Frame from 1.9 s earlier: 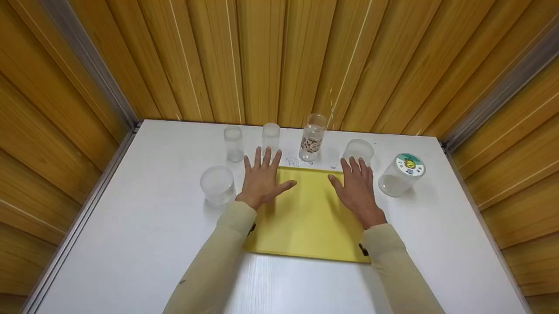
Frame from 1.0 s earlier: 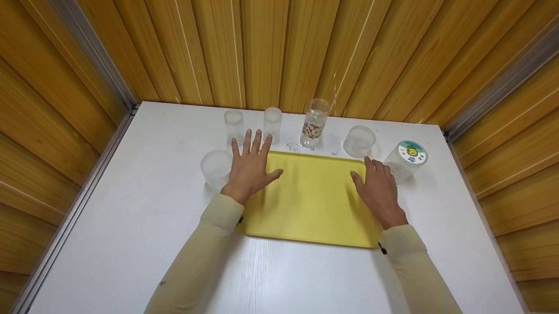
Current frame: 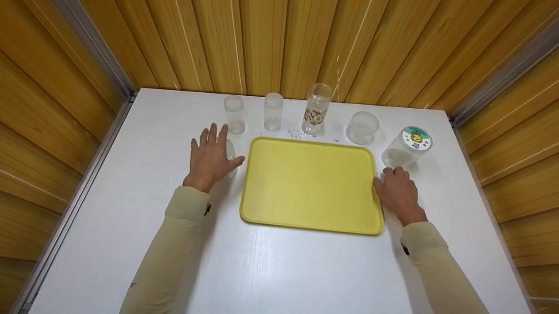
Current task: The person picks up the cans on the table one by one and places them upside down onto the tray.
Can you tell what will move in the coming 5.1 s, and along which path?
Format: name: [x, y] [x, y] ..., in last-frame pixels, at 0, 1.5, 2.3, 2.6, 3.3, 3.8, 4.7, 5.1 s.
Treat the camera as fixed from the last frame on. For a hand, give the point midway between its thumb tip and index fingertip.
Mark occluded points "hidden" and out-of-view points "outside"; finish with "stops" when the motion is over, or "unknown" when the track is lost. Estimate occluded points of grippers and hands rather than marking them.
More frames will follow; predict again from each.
wide clear plastic can with frosted lid: [223, 157] [228, 154] [243, 146] [244, 146] [254, 141] [268, 141] [284, 149] [288, 150]
left hand: [239, 144] [231, 146] [241, 138] [242, 138] [251, 135] [264, 137] [277, 143] [282, 144]
right hand: [386, 178] [381, 180] [381, 181] [381, 180] [381, 180] [380, 179] [362, 163] [352, 157]

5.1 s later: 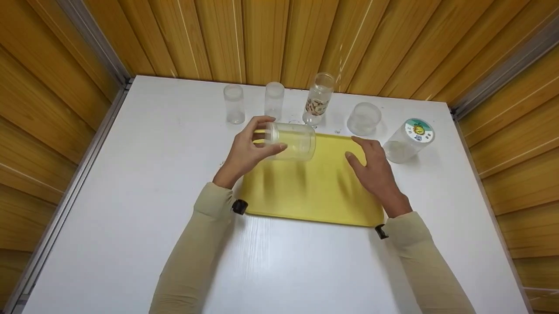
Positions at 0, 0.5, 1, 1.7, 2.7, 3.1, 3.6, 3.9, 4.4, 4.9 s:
wide clear plastic can with frosted lid: [291, 141] [300, 144] [305, 145] [308, 146] [311, 138] [308, 136] [302, 133] [297, 134] [289, 136] [281, 136]
left hand: [285, 135] [292, 136] [296, 138] [298, 139] [263, 142] [251, 150] [249, 151] [250, 154] stops
right hand: [355, 148] [337, 142] [328, 141] [327, 142] [328, 132] [318, 131] [308, 126] [301, 124] [288, 126] [280, 127]

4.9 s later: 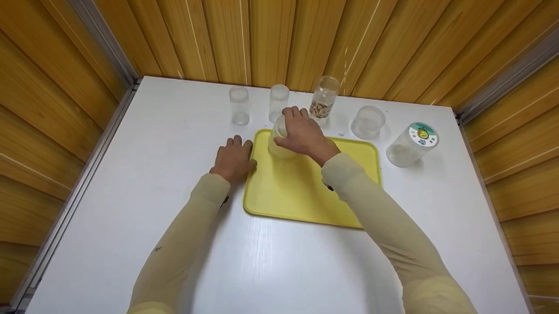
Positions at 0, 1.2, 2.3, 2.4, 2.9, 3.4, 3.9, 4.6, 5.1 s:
right hand: [284, 129] [274, 133] [272, 131] [272, 131] [274, 128] [284, 123] [303, 120] [346, 116] [371, 119]

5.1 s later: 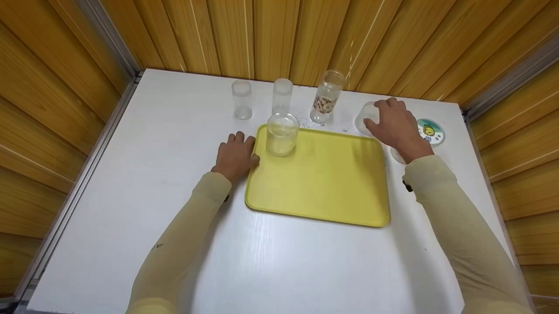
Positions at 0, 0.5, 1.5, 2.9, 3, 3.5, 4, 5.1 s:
tall clear plastic can with cartoon-label lid: [419, 140] [419, 140] [419, 140] [415, 141] [414, 140] [411, 137] [406, 134] [382, 141]
right hand: [376, 115] [402, 118] [421, 124] [422, 126] [423, 125] [423, 118] [419, 115] [403, 123]

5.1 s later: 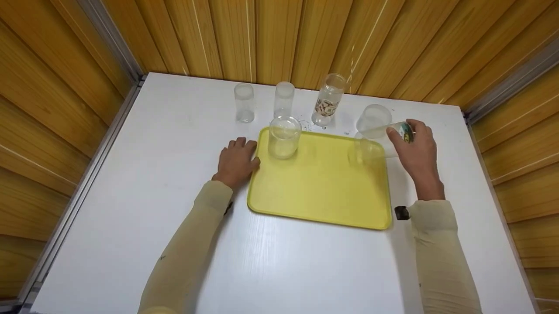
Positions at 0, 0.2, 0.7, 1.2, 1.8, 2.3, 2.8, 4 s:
tall clear plastic can with cartoon-label lid: [384, 143] [378, 145] [369, 149] [361, 150] [354, 151] [349, 151] [348, 151] [345, 154]
left hand: [261, 153] [261, 153] [261, 153] [261, 152] [258, 148] [272, 133] [313, 138] [333, 146]
right hand: [405, 126] [402, 129] [396, 133] [389, 136] [382, 139] [375, 141] [374, 141] [370, 144]

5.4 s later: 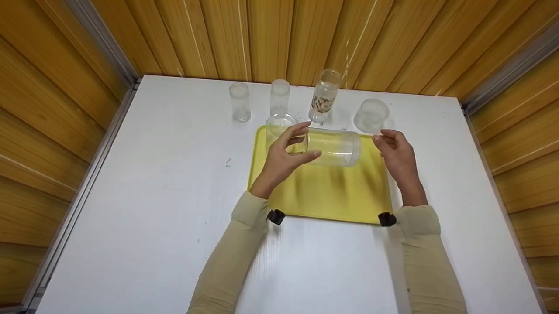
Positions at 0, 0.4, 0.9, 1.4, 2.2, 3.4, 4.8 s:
tall clear plastic can with cartoon-label lid: [333, 147] [329, 147] [321, 148] [310, 148] [303, 150] [297, 149] [289, 159]
left hand: [319, 140] [316, 140] [313, 141] [308, 142] [303, 144] [299, 144] [296, 154]
right hand: [383, 135] [385, 139] [387, 140] [392, 140] [388, 156] [388, 163] [388, 163]

